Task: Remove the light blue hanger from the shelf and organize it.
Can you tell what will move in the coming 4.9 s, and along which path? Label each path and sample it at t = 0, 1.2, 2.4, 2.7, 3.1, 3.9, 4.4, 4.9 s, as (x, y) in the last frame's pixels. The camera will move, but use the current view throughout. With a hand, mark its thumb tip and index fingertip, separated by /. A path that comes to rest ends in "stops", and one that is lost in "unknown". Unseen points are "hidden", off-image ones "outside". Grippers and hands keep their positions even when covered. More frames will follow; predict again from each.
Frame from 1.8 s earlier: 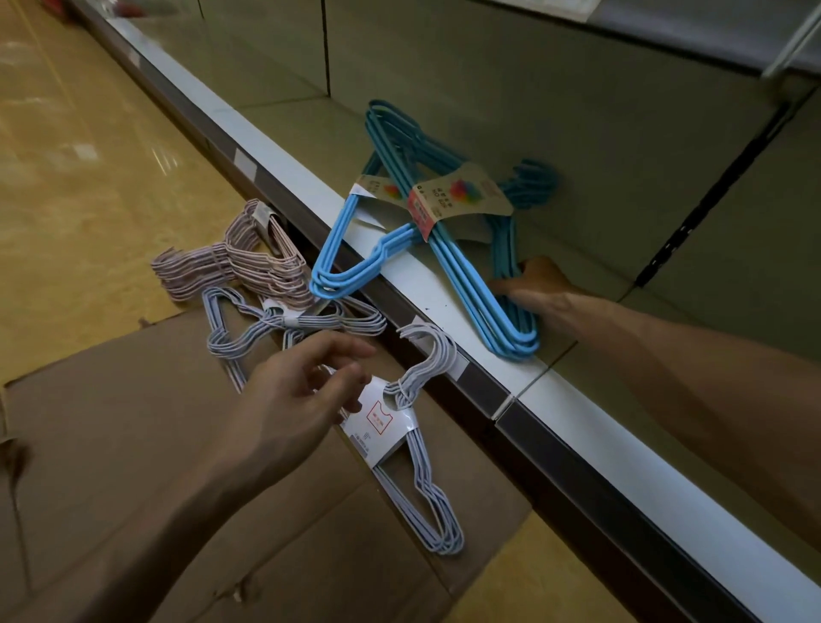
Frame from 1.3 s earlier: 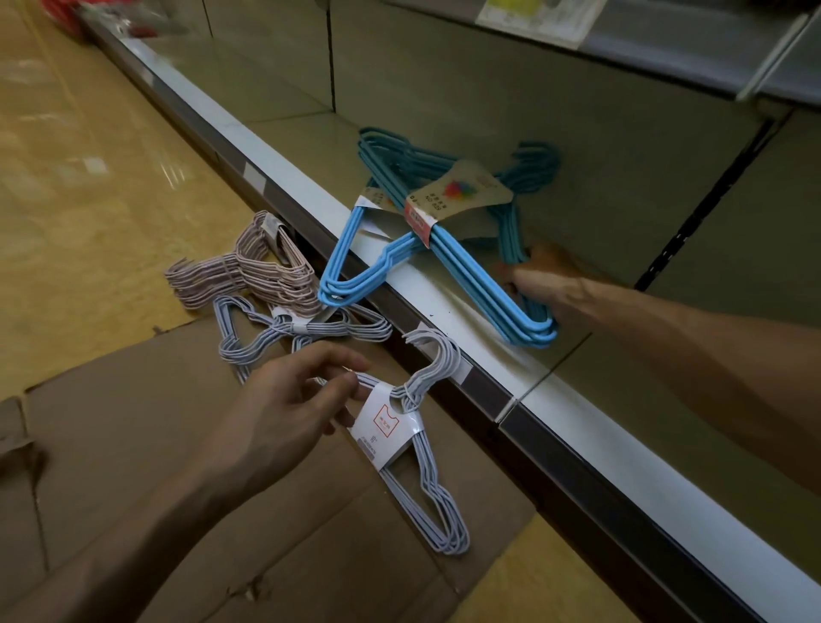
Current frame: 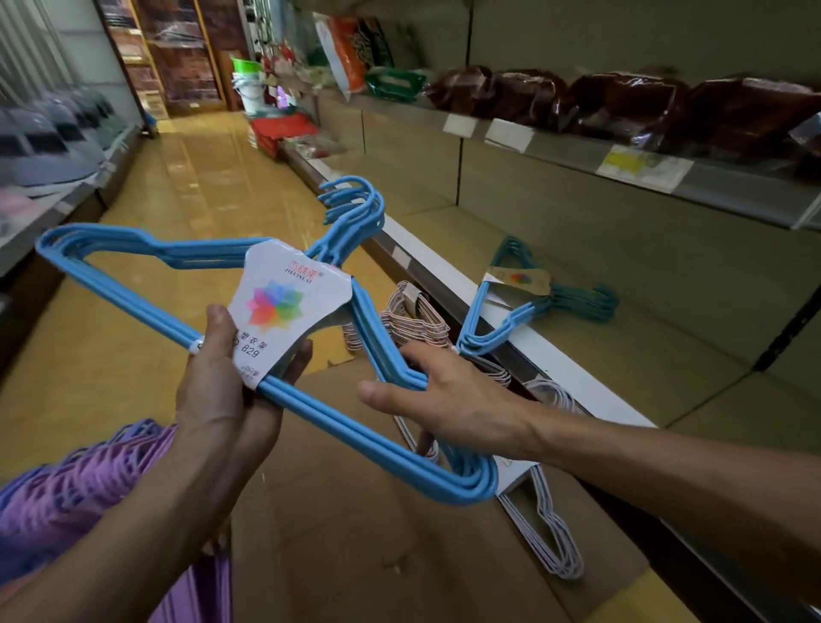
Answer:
light blue hanger bundle: (285, 315) (277, 378) (219, 508) (211, 512) (212, 511) (219, 501) stops
left hand: (221, 298)/(260, 301) (240, 372)/(309, 403) (93, 436)/(106, 426) (75, 425)/(99, 416) (82, 421)/(103, 413) (317, 377)/(327, 369) (402, 381)/(409, 375) (399, 408)/(409, 403)
right hand: (356, 386)/(389, 386) (294, 210)/(267, 215) (147, 453)/(152, 444) (122, 467)/(141, 454) (127, 487)/(147, 442) (434, 373)/(434, 375) (513, 315)/(514, 344) (481, 317)/(481, 324)

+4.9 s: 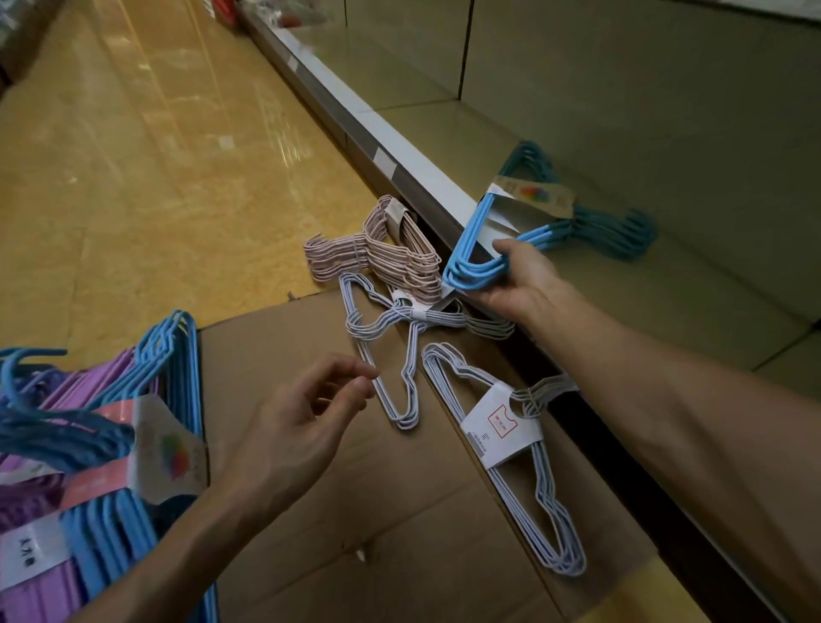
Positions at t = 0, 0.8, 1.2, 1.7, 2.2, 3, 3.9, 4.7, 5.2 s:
light blue hanger bundle: (530, 208) (514, 185) (338, 203) (225, 179) (269, 210) (314, 311) (233, 446) (179, 468) (189, 467)
left hand: (361, 384)/(378, 372) (304, 337)/(325, 332) (197, 234)/(231, 266) (44, 119)/(130, 149) (71, 176)/(172, 194) (202, 314)/(200, 303) outside outside outside
right hand: (483, 247)/(482, 256) (531, 304)/(525, 292) (468, 365)/(446, 334) (360, 435)/(338, 375) outside/(379, 90) (236, 14)/(232, 53) (68, 382)/(116, 386) (7, 435)/(40, 402) (86, 462)/(119, 389)

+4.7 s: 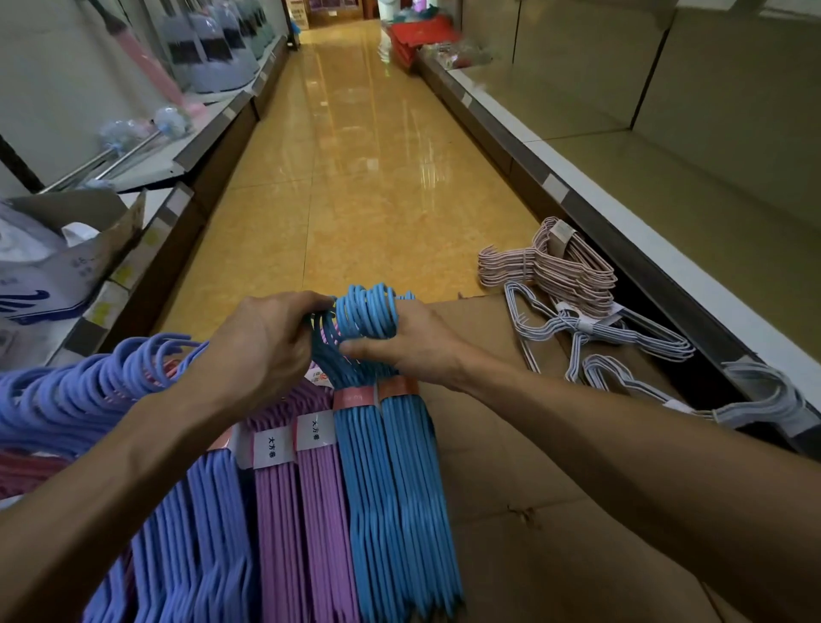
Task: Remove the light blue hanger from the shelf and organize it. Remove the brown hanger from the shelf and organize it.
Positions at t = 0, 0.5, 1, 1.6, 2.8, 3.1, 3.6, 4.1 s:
brown hanger bundle: (558, 267) (558, 267) (558, 267) (558, 267) (553, 262) (548, 255) (542, 252) (579, 199)
left hand: (302, 311)/(329, 287) (348, 304)/(370, 277) (448, 345)/(471, 340) (535, 421)/(554, 420) (523, 376)/(544, 377) (522, 374)/(543, 375) (515, 358)/(536, 356) (515, 346)/(539, 343)
right hand: (343, 346)/(351, 331) (370, 377)/(381, 335) (512, 354)/(511, 326) (594, 291)/(612, 262) (578, 286)/(584, 282) (572, 279)/(585, 265) (560, 292)/(568, 285) (601, 258)/(608, 248)

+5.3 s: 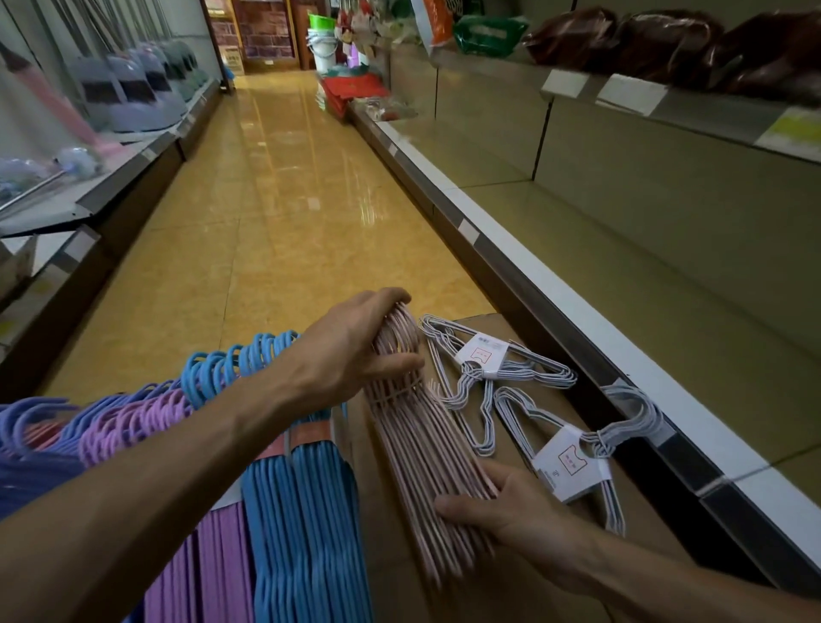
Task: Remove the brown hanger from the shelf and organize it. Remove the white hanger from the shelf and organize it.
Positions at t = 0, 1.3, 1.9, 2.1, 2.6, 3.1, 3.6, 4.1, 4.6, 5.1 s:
brown hanger bundle: (417, 430) (381, 464) stops
white hanger bundle with label: (484, 355) (484, 355) (484, 355) (484, 355) (484, 355) (483, 354) (490, 337) (491, 317) (454, 370) (434, 413)
left hand: (424, 357)/(412, 290) (387, 396)/(360, 352) (391, 387)/(403, 368) (404, 399)/(416, 383) (431, 422)/(445, 411) (425, 422)/(439, 416) (422, 403)/(439, 395) (416, 370)/(432, 361) (429, 328)/(419, 274) (429, 349)/(417, 313)
right hand: (438, 511)/(437, 477) (410, 498)/(424, 456) (519, 471)/(515, 454) (533, 442)/(532, 432) (526, 372)/(523, 367) (516, 380)/(501, 363) (516, 370)/(510, 353) (518, 354)/(504, 344) (465, 399)/(452, 401) (438, 445)/(427, 438)

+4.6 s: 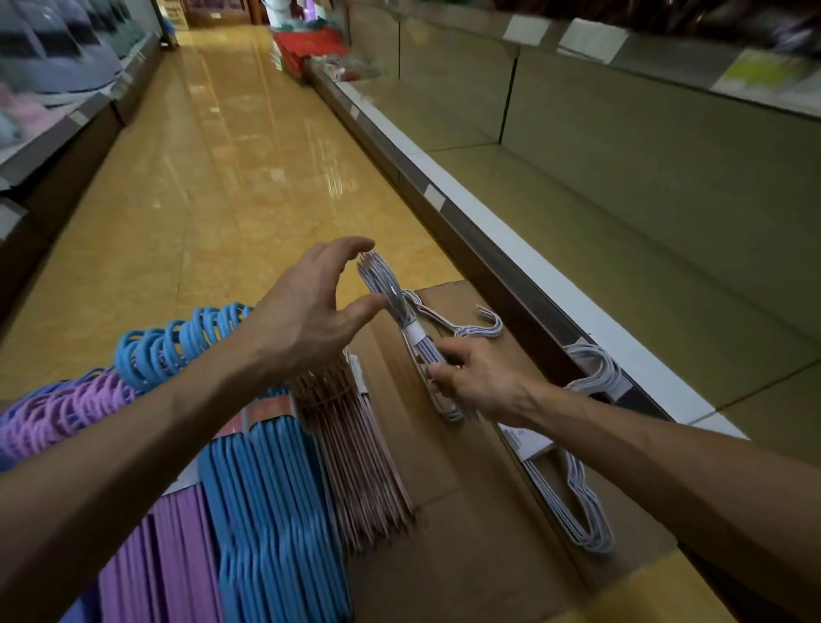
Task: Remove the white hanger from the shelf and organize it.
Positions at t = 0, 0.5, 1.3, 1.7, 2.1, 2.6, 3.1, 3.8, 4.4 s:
white hanger bundle with label: (416, 337) (396, 381) (379, 406) stops
white hanger bundle without label: (443, 331) (443, 331) (443, 331) (443, 331) (443, 331) (428, 335) (433, 325) (439, 342) (461, 354)
left hand: (384, 292)/(373, 236) (387, 316)/(375, 279) (362, 346)/(357, 313) (379, 307)/(387, 292) (388, 298)/(402, 286) (380, 306)/(398, 293) (384, 301)/(402, 292) (436, 288)/(427, 245) (492, 284)/(468, 248)
right hand: (429, 365)/(416, 368) (404, 413)/(393, 406) (383, 429)/(383, 421) (452, 395)/(454, 401) (456, 385)/(471, 409) (448, 392)/(455, 393) (448, 358)/(444, 362) (458, 395)/(459, 379) (442, 416)/(446, 391)

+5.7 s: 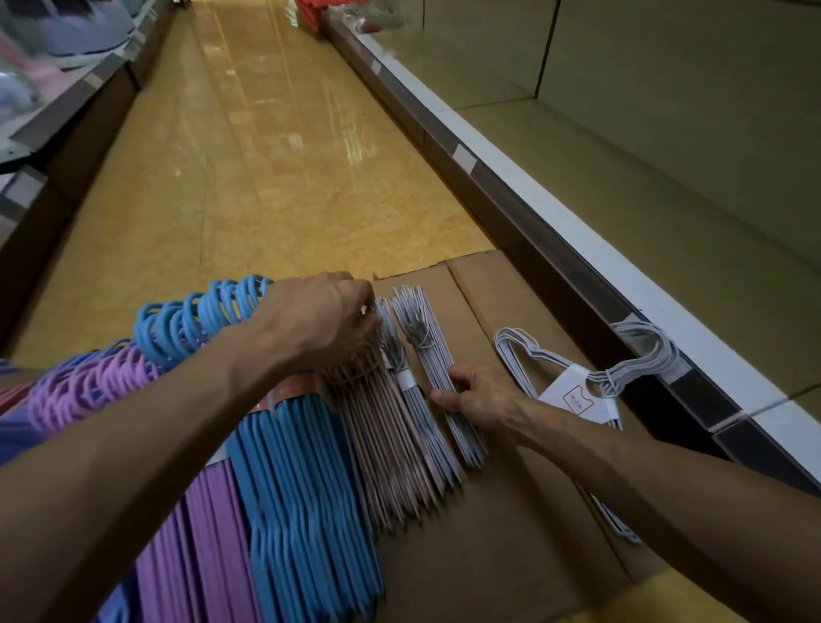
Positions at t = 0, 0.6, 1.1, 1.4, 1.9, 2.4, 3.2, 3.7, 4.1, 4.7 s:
white hanger bundle with label: (577, 402) (577, 402) (577, 402) (577, 402) (578, 405) (558, 379) (511, 344) (523, 360) (510, 349) (462, 354)
left hand: (384, 309)/(363, 298) (390, 294)/(376, 281) (434, 249)/(445, 241) (473, 232)/(484, 225) (442, 255)/(452, 253) (471, 258)/(476, 248) (536, 259)/(478, 225) (580, 308)/(546, 247) (520, 242)/(497, 212) (343, 244)/(354, 230)
right hand: (433, 390)/(430, 392) (429, 388)/(437, 388) (564, 373)/(556, 390) (610, 402)/(629, 439) (583, 416)/(577, 417) (561, 383)/(554, 383) (505, 349)/(503, 342) (497, 368)/(504, 360) (496, 357)/(503, 363) (446, 359)/(454, 357)

